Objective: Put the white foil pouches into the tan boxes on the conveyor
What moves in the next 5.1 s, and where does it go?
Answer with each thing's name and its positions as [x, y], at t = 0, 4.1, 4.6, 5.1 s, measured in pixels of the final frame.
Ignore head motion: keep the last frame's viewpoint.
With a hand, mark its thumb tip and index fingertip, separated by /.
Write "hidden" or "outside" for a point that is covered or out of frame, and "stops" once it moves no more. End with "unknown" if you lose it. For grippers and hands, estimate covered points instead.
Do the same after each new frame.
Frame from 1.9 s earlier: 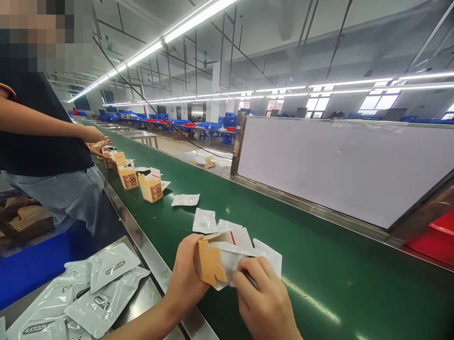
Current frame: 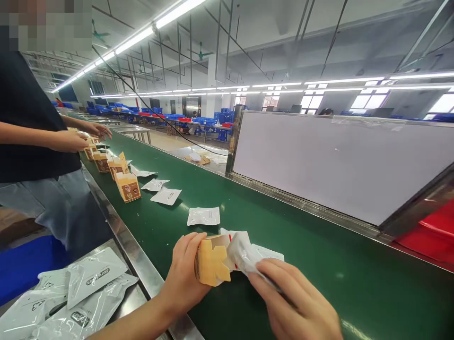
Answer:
tan cardboard box: hidden [149, 258] [183, 236] [202, 271]
white foil pouch: hidden [182, 254] [210, 219] hidden
right hand: [271, 292]/[246, 290] outside [215, 223]/[218, 216] [218, 271]/[209, 274]

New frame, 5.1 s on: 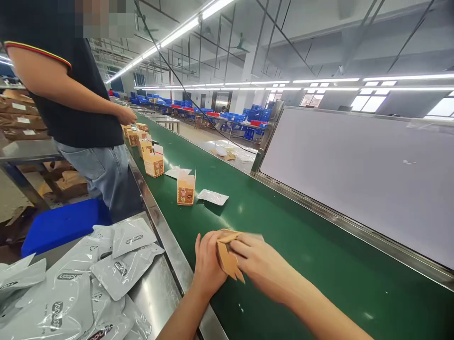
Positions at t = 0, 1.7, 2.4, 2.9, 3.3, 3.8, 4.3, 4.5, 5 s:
tan cardboard box: [186, 188] [209, 206] [226, 241] [232, 249] [244, 251] hidden hidden hidden hidden
white foil pouch: [213, 196] [232, 214] [249, 232] [242, 241] hidden hidden hidden hidden hidden
tan cardboard box: [154, 162] [154, 162] [154, 162] [154, 162] [154, 162] [154, 162] [191, 204] [208, 222] [218, 230]
white foil pouch: [175, 173] [175, 173] [175, 173] [175, 173] [175, 173] [175, 173] [221, 215] [229, 218] [236, 218]
left hand: [226, 252]/[219, 232] [212, 218]/[193, 195] [229, 249]/[217, 228] [236, 257]/[227, 237] [246, 277]/[235, 241] [191, 214]/[165, 209] unknown
right hand: [241, 259]/[231, 260] [242, 216]/[243, 207] [280, 251]/[267, 251] [245, 258]/[238, 237] [240, 269]/[244, 278] unknown

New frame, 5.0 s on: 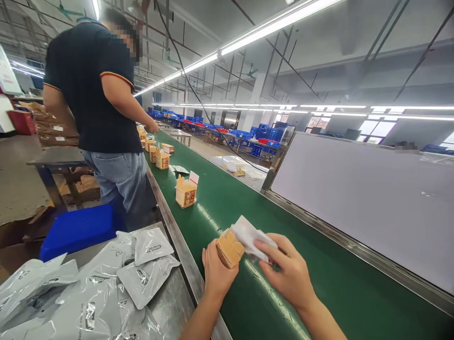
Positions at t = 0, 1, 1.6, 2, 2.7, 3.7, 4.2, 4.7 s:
tan cardboard box: [230, 248] [237, 267] hidden hidden hidden hidden hidden hidden
tan cardboard box: [186, 192] [186, 192] [186, 192] [186, 192] [194, 234] [233, 247] hidden hidden
white foil pouch: [151, 246] [151, 246] [151, 246] [151, 246] [197, 203] hidden hidden hidden
right hand: [271, 253]/[259, 245] [247, 273]/[251, 275] unknown

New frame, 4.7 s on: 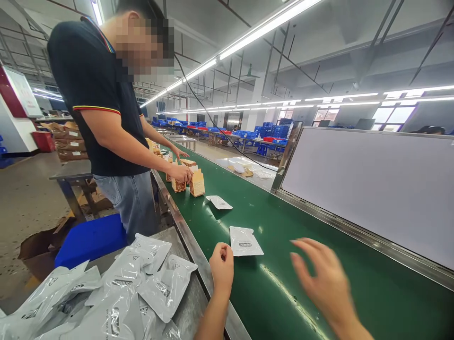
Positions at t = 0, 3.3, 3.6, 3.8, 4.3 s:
white foil pouch: [219, 202] [219, 202] [219, 202] [262, 252] [213, 193]
left hand: [228, 247]/[231, 254] [236, 250]/[238, 252] [236, 250]/[238, 252] [235, 251]/[237, 251] [222, 245]/[221, 242]

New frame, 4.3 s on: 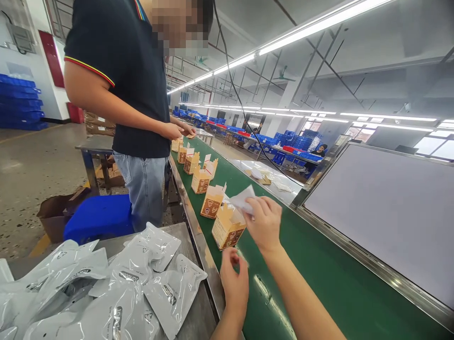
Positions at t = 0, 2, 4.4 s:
tan cardboard box: [212, 201] [249, 247] hidden
tan cardboard box: [201, 179] [201, 179] [255, 241]
left hand: [240, 259]/[237, 255] [241, 262]/[225, 242] [246, 260]/[231, 234]

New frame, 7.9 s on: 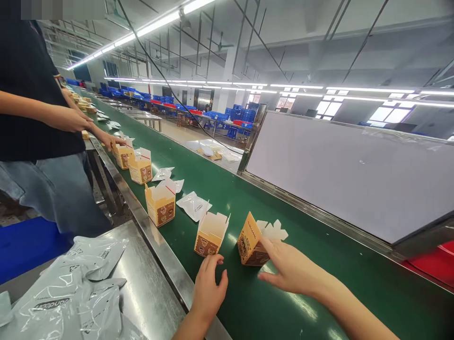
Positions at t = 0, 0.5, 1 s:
tan cardboard box: [210, 234] [210, 234] [232, 255]
left hand: [221, 270]/[225, 263] [218, 268]/[197, 250] [230, 275]/[213, 249]

